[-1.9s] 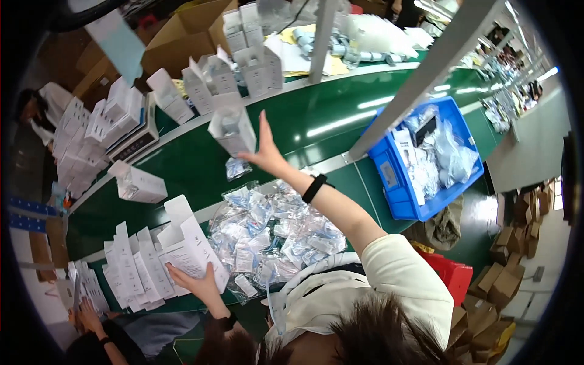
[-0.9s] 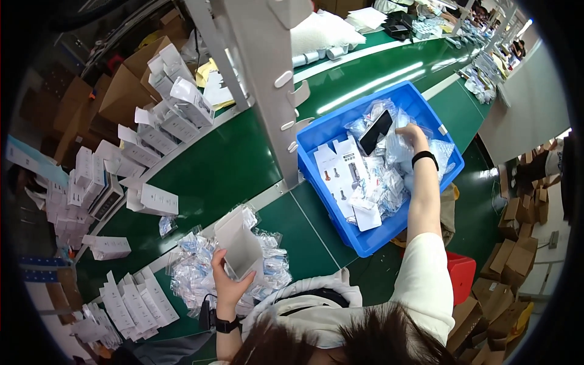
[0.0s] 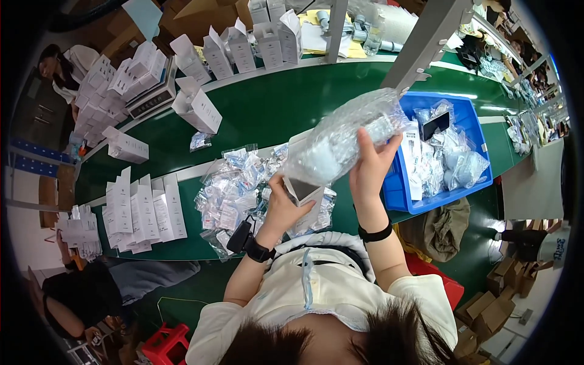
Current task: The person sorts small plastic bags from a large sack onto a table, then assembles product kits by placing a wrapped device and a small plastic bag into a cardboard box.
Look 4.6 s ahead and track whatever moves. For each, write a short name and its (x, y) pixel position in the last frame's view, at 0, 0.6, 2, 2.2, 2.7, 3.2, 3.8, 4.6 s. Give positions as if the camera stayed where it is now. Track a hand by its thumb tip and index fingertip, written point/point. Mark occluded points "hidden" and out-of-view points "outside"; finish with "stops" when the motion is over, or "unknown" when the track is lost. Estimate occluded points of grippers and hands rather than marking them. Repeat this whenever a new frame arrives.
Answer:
white cardboard box: (303, 182) (285, 173) (285, 185) (283, 185) (278, 180) (250, 110) (178, 116) (178, 116)
white cardboard box: hidden hidden hidden hidden (169, 213) (169, 213) (221, 182) (301, 180)
bubble-wrapped device: (345, 137) (295, 170) hidden hidden hidden (258, 104) (219, 101) (219, 101)
small plastic accessory bag: hidden hidden (312, 165) (282, 174) (282, 170) (255, 98) hidden hidden
left hand: (314, 204)/(285, 172) (306, 191)/(272, 170) (276, 181)/(268, 181) (275, 179)/(268, 178) (277, 183)/(271, 185) (181, 217)/(158, 204) (235, 200)/(194, 185) (122, 170)/(122, 167)
right hand: (352, 135)/(384, 116) (304, 179)/(303, 163) (323, 171)/(325, 151) (296, 186)/(285, 175) (292, 213)/(280, 190) (252, 126)/(266, 85) (236, 200)/(242, 154) (307, 171)/(323, 149)

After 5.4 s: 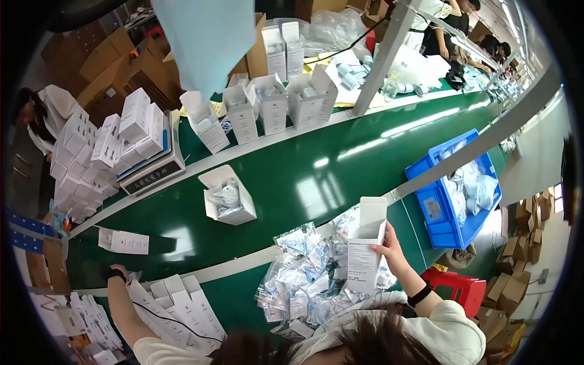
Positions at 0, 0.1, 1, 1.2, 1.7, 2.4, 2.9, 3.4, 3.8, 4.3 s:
white cardboard box: (365, 251) (365, 251) (428, 245) (406, 238) (379, 251) (371, 276) (326, 303) (340, 297) (335, 297) (316, 248)
bubble-wrapped device: (484, 191) (484, 191) (484, 191) (479, 186) (487, 183) (372, 266) (321, 298) (332, 290) hidden hidden
small plastic accessory bag: hidden hidden hidden hidden hidden hidden (312, 248) (373, 280) (333, 289) (312, 229)
left hand: (125, 271)/(119, 268) (115, 272)/(109, 270) (442, 260)/(424, 219) (425, 259)/(410, 223) (386, 268)/(375, 246) (377, 280)/(360, 285) (333, 306)/(321, 305) (331, 295)/(324, 297) (323, 290)/(318, 292) (202, 289)/(180, 286)
right hand: (373, 247)/(382, 219) (373, 247)/(382, 219) (442, 257)/(443, 218) (477, 170)/(484, 167) (495, 171)/(492, 154) (384, 272)/(380, 266) (318, 250)/(309, 243) (382, 268)/(384, 268) (357, 302)/(353, 295) (321, 258)/(314, 209)

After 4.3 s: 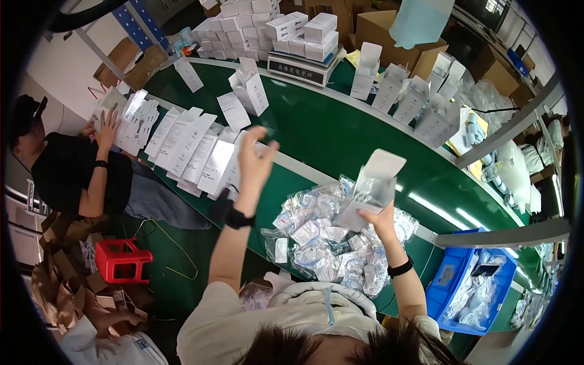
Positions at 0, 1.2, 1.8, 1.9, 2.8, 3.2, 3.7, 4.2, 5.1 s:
white cardboard box: (369, 193) (279, 96) stops
white cardboard box: (234, 110) (287, 151) (417, 256) (413, 255) (425, 258) (388, 239) (379, 238) (377, 240) (372, 235)
bubble-wrapped device: hidden (482, 292) (482, 292) (476, 294) (472, 262) (390, 244) (378, 244) (376, 242) hidden
small plastic accessory bag: hidden hidden hidden hidden hidden hidden (398, 229) (410, 242) (372, 236)
left hand: (273, 147)/(263, 130) (264, 182)/(249, 144) (398, 284)/(413, 240) (396, 280)/(409, 239) (411, 280)/(416, 250) (379, 262)/(371, 241) (366, 253)/(368, 241) (364, 241)/(363, 235) (361, 232)/(362, 226)
right hand: (359, 213)/(384, 179) (328, 218)/(334, 189) (480, 280)/(484, 279) (482, 295)/(481, 299) (458, 267)/(483, 267) (422, 250)/(431, 240) (396, 231)/(400, 221) (415, 241)/(420, 239) (371, 256)/(377, 247)

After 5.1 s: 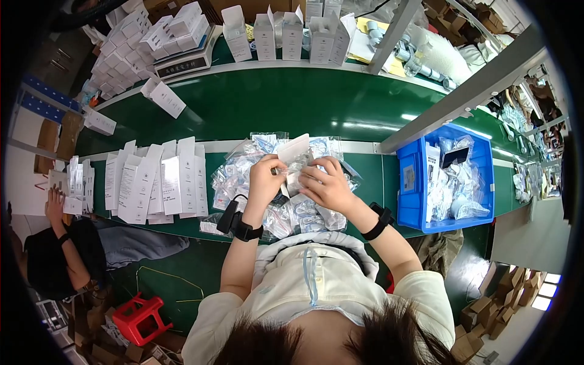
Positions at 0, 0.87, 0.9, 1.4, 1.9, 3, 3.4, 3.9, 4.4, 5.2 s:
white cardboard box: (294, 171) (308, 77) (306, 72) (232, 78) stops
white cardboard box: (172, 182) (172, 182) (172, 182) (259, 156) (349, 167) (333, 194) (323, 220) (270, 191) (269, 180) (267, 175)
bubble-wrapped device: (469, 208) (469, 208) (469, 208) (469, 208) (470, 210) (386, 150) (339, 186) (274, 196) (272, 186) hidden
small plastic accessory bag: (297, 172) (316, 70) (312, 66) hidden hidden hidden hidden hidden hidden hidden
small plastic accessory bag: hidden hidden hidden hidden hidden hidden (270, 143) (270, 143) (266, 144) (265, 176)
left hand: (286, 173)/(283, 167) (183, 183)/(159, 171) (183, 184)/(158, 170) (256, 198)/(231, 162) (351, 194)/(326, 137) (333, 206)/(313, 178) (315, 229)/(299, 200) (277, 216)/(258, 195) (272, 199)/(266, 191) (260, 183)/(252, 180)
right hand: (303, 191)/(305, 179) (298, 91)/(333, 66) (297, 83)/(331, 59) (263, 180)/(286, 139) (462, 194)/(463, 193) (367, 165)/(410, 145) (339, 210)/(344, 179) (276, 134)/(276, 120) (272, 154)/(272, 138) (288, 183)/(282, 178)

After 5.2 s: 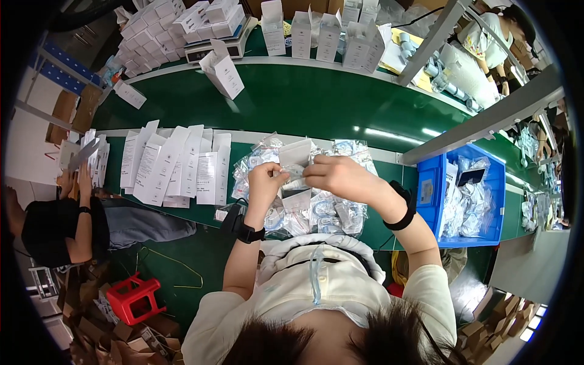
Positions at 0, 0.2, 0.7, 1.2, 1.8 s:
white cardboard box: (295, 171) (298, 165) (291, 171) (303, 166) (332, 86)
small plastic accessory bag: (295, 172) (290, 177) (290, 174) (301, 167) (335, 77)
left hand: (285, 178)/(279, 174) (286, 174)/(280, 171) (279, 175)/(275, 174) (290, 168)/(286, 165) (179, 180)/(148, 152)
right hand: (318, 181)/(313, 175) (298, 191)/(296, 187) (304, 187)/(304, 166) (306, 188)/(310, 151) (322, 98)/(358, 78)

